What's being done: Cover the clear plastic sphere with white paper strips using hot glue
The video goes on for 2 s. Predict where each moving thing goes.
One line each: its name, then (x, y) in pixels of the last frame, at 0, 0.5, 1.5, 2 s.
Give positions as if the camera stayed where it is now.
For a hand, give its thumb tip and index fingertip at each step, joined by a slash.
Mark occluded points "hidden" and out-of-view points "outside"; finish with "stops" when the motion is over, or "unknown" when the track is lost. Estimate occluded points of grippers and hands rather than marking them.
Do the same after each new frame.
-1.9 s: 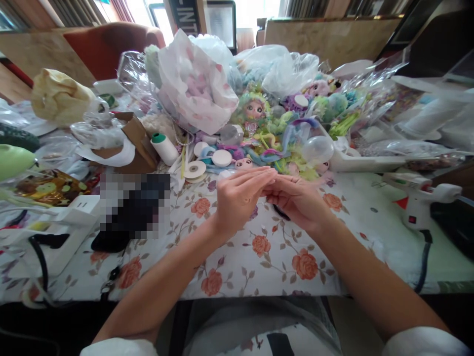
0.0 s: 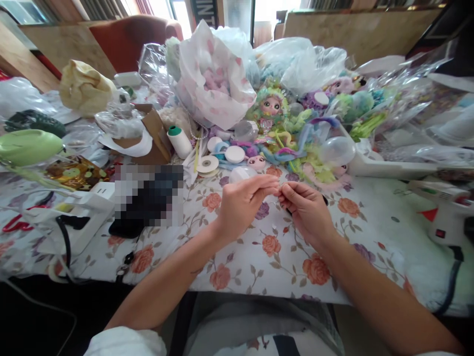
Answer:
left hand: (275, 187)/(278, 183) (275, 198)/(292, 194) (143, 91)/(136, 91) (151, 53)/(141, 66)
right hand: (281, 185)/(279, 193) (279, 189)/(274, 191) (296, 186)/(289, 188) (292, 188)/(286, 190)

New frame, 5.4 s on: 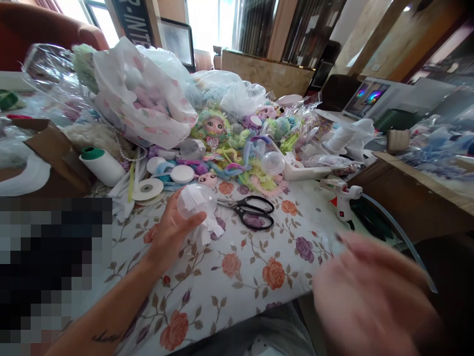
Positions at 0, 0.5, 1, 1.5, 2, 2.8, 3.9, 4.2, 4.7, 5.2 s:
clear plastic sphere with white paper strips: (196, 204) (187, 199) (177, 193) (180, 196) (185, 198) (185, 199) (177, 192) (173, 190) (170, 190) (165, 196)
white hot glue gun with red trigger: (343, 197) (343, 197) (294, 203) (235, 230) (235, 234) (235, 233) (238, 235) (239, 235) (242, 235) (230, 236)
left hand: (205, 209)/(193, 186) (189, 202)/(187, 183) (180, 193)/(171, 176) (186, 197)/(175, 180) (190, 202)/(179, 182) (192, 204)/(179, 181) (184, 201)/(166, 174) (180, 198)/(161, 172) (177, 196)/(155, 175) (181, 199)/(147, 182)

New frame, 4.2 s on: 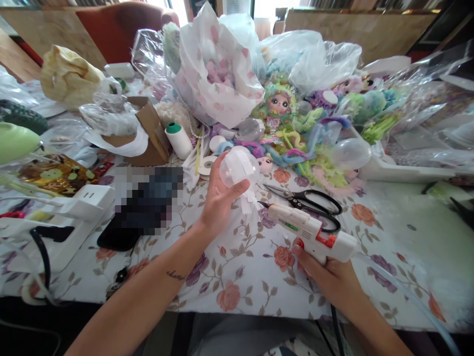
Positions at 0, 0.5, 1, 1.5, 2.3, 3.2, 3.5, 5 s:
clear plastic sphere with white paper strips: (239, 169) (234, 168) (231, 174) (239, 179) (233, 176) (225, 170) hidden (236, 177)
white hot glue gun with red trigger: (314, 233) (315, 233) (306, 233) (299, 229) (301, 231) (305, 232) (314, 228) (307, 232)
left hand: (249, 178)/(228, 149) (243, 175)/(222, 151) (248, 179)/(216, 158) (256, 185)/(230, 163) (252, 181)/(225, 159) (242, 171)/(216, 155) unknown
right hand: (295, 246)/(297, 260) (295, 248)/(295, 254) (289, 245)/(284, 246) (284, 241)/(285, 257) (287, 242)/(289, 265) stops

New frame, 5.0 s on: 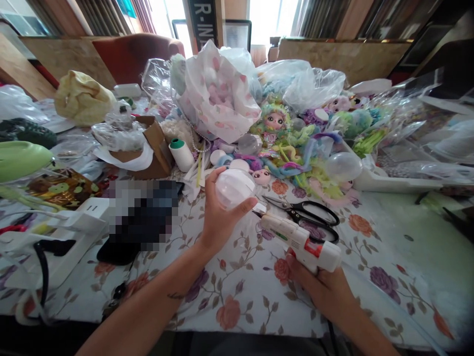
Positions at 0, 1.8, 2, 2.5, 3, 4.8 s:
white hot glue gun with red trigger: (302, 243) (306, 243) (309, 244) (317, 238) (315, 241) hidden
left hand: (256, 198)/(226, 170) (249, 191)/(220, 165) unknown
right hand: (289, 255)/(289, 278) (290, 256)/(292, 275) (294, 255)/(291, 257) (297, 251)/(296, 266) (296, 257)/(299, 269) (385, 240)/(388, 257)

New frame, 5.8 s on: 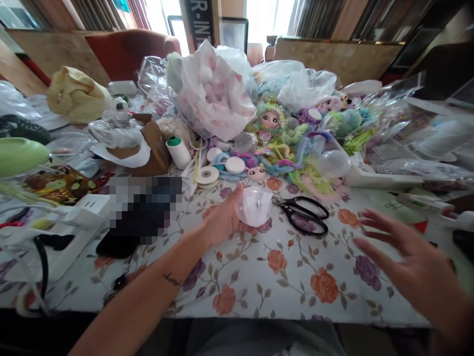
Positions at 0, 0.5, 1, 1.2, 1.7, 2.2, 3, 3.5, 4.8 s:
clear plastic sphere with white paper strips: (255, 206) (259, 213) (263, 215) (264, 215) (269, 208) (271, 210) (272, 209) (267, 214) (267, 217)
left hand: (241, 182)/(264, 201) (249, 191)/(269, 209) (254, 194)/(267, 203) (255, 194)/(267, 201) (256, 201)/(264, 190) (267, 218)/(258, 199) (263, 210)/(260, 209) (257, 204)/(253, 208) (260, 207)/(254, 211)

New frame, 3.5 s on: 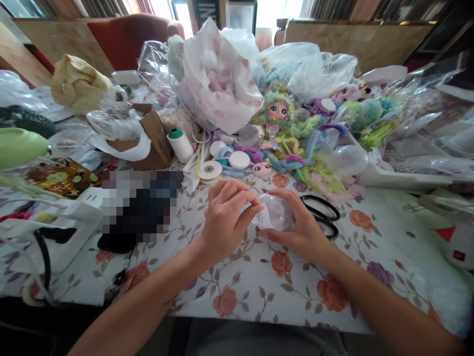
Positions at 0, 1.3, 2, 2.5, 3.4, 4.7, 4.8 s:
left hand: (262, 204)/(257, 207) (264, 206)/(258, 210) (261, 209)/(255, 204) (263, 208)/(251, 195) (260, 202)/(254, 201) (259, 205)/(255, 211) (259, 205)/(255, 210)

